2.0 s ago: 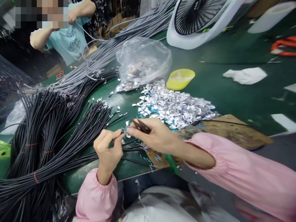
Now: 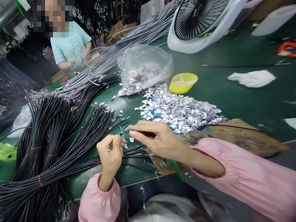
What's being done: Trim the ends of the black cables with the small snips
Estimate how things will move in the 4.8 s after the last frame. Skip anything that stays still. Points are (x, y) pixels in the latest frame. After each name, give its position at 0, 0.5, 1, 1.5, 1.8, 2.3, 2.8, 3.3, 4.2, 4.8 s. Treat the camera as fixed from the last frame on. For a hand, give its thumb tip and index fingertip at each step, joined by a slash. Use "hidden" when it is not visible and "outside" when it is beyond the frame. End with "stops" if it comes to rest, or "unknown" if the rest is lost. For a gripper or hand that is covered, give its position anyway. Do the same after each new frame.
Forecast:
small dark snips: (147, 134) (146, 129) (138, 132) (141, 135) (139, 149) (150, 122) (149, 133) (150, 132) (146, 137) (145, 137)
black cable: (114, 142) (119, 144) (121, 144) (118, 146) (116, 148) (115, 141) (117, 144) (118, 144) (119, 142) (115, 132)
left hand: (117, 135)/(125, 143) (125, 139)/(127, 139) (127, 136)/(132, 148) (126, 136)/(128, 152) (126, 138)/(127, 152) (123, 136)/(124, 141) (126, 138)/(127, 143) (127, 138)/(128, 144) (124, 135)/(128, 148) (118, 131)/(123, 140)
right hand: (131, 130)/(125, 133) (130, 131)/(135, 136) (131, 132)/(135, 137) (142, 131)/(130, 134) (141, 136)/(132, 142) (140, 118)/(136, 119) (133, 132)/(131, 135) (133, 130)/(133, 135) (133, 134)/(131, 141) (134, 135)/(132, 140)

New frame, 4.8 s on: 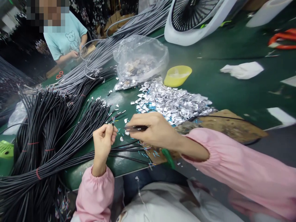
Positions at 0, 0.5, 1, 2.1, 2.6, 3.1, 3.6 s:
small dark snips: (138, 128) (148, 114) (157, 107) (149, 119) (151, 119) (145, 118) (141, 116)
black cable: hidden (97, 131) (117, 118) (119, 124) (121, 128) (120, 128) (118, 124)
left hand: (113, 123)/(118, 133) (93, 129)/(96, 128) (132, 112)/(128, 99) (122, 119)/(127, 127) (123, 121)/(130, 132) (124, 125)/(132, 120) (121, 125)/(129, 120)
right hand: (128, 127)/(126, 133) (132, 111)/(137, 126) (137, 108)/(137, 111) (132, 115)/(125, 119) (133, 113)/(127, 116) (139, 112)/(135, 118) (139, 115)/(133, 118)

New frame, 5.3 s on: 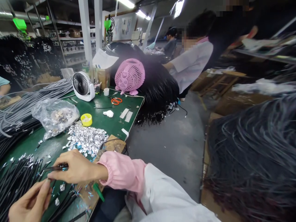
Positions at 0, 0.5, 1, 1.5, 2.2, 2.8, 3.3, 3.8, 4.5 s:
small dark snips: (61, 166) (59, 173) (60, 171) (65, 171) (64, 173) (62, 181) (63, 181) (66, 177) (63, 166)
black cable: hidden hidden (36, 195) (40, 201) (33, 210) (32, 212) (34, 212) (40, 203) (41, 207)
right hand: (46, 179)/(50, 175) (50, 179)/(52, 181) (43, 182)/(47, 180) (50, 182)/(58, 185) (47, 183)/(49, 181) (43, 189)/(40, 197) (43, 188)/(42, 195) (50, 181)/(47, 189) (49, 182)/(58, 179)

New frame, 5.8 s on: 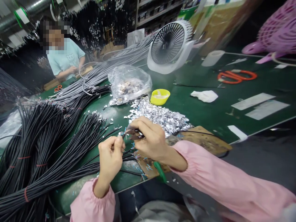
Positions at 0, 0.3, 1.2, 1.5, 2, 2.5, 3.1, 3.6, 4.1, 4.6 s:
small dark snips: (136, 134) (155, 109) (130, 137) (164, 112) (139, 132) (139, 132) (141, 131) (141, 134) (140, 133) (136, 136)
left hand: (121, 135)/(123, 152) (118, 135)/(119, 151) (118, 138)/(120, 152) (116, 137)/(119, 152) (118, 136)/(122, 143) (120, 137)/(123, 143) (121, 138)/(123, 142) (120, 139)/(120, 142) (126, 141)/(125, 143) (113, 141)/(118, 143)
right hand: (134, 130)/(128, 134) (133, 113)/(137, 121) (124, 135)/(122, 140) (136, 116)/(136, 124) (124, 130)/(123, 134) (126, 131)/(126, 138) (127, 130)/(132, 140) (126, 133)/(125, 139) (128, 135)/(128, 138) (121, 135)/(124, 140)

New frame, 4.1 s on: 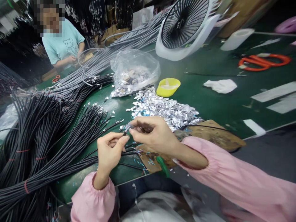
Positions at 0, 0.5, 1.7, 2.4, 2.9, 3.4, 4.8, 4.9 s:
small dark snips: (144, 128) (140, 132) (141, 132) (142, 132) (143, 124) (138, 118) (148, 128) (149, 128)
left hand: (128, 136)/(127, 138) (114, 136)/(119, 138) (115, 134)/(115, 136) (114, 132)/(120, 144) (124, 138)/(124, 142) (123, 135)/(124, 138) (120, 135)/(124, 144) (120, 135)/(124, 143)
right hand: (130, 130)/(130, 133) (123, 130)/(125, 134) (125, 130)/(118, 134) (126, 130)/(119, 133) (123, 130)/(130, 132) (123, 124)/(129, 128) (133, 127)/(130, 131) (133, 127)/(129, 131)

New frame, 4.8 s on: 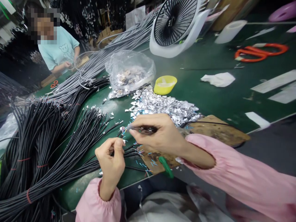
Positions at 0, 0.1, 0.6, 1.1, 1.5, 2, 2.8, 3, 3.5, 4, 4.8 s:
small dark snips: (146, 130) (147, 130) (144, 129) (138, 135) (137, 136) (148, 118) (145, 127) (141, 132) (141, 131) (145, 129) (142, 137)
black cable: (114, 146) (114, 146) (116, 146) (114, 141) (110, 134) hidden hidden hidden hidden hidden hidden
black cable: hidden hidden hidden hidden hidden (116, 127) (117, 141) (115, 142) (114, 144) (114, 138) (115, 148)
left hand: (119, 138)/(124, 147) (120, 138)/(124, 146) (121, 138)/(125, 143) (117, 136)/(123, 145) (113, 131)/(119, 141) (119, 129)/(121, 128) (120, 135)/(122, 133) (118, 134)/(119, 133) (117, 134)/(117, 134) (118, 133)/(122, 139) (124, 140)/(131, 153)
right hand: (131, 129)/(128, 134) (131, 129)/(128, 134) (130, 129)/(128, 135) (129, 134)/(125, 138) (129, 133)/(126, 138) (133, 118)/(136, 131) (127, 128)/(130, 132) (125, 131)/(123, 131) (125, 129)/(121, 130) (127, 128)/(124, 128) (128, 134)/(126, 143)

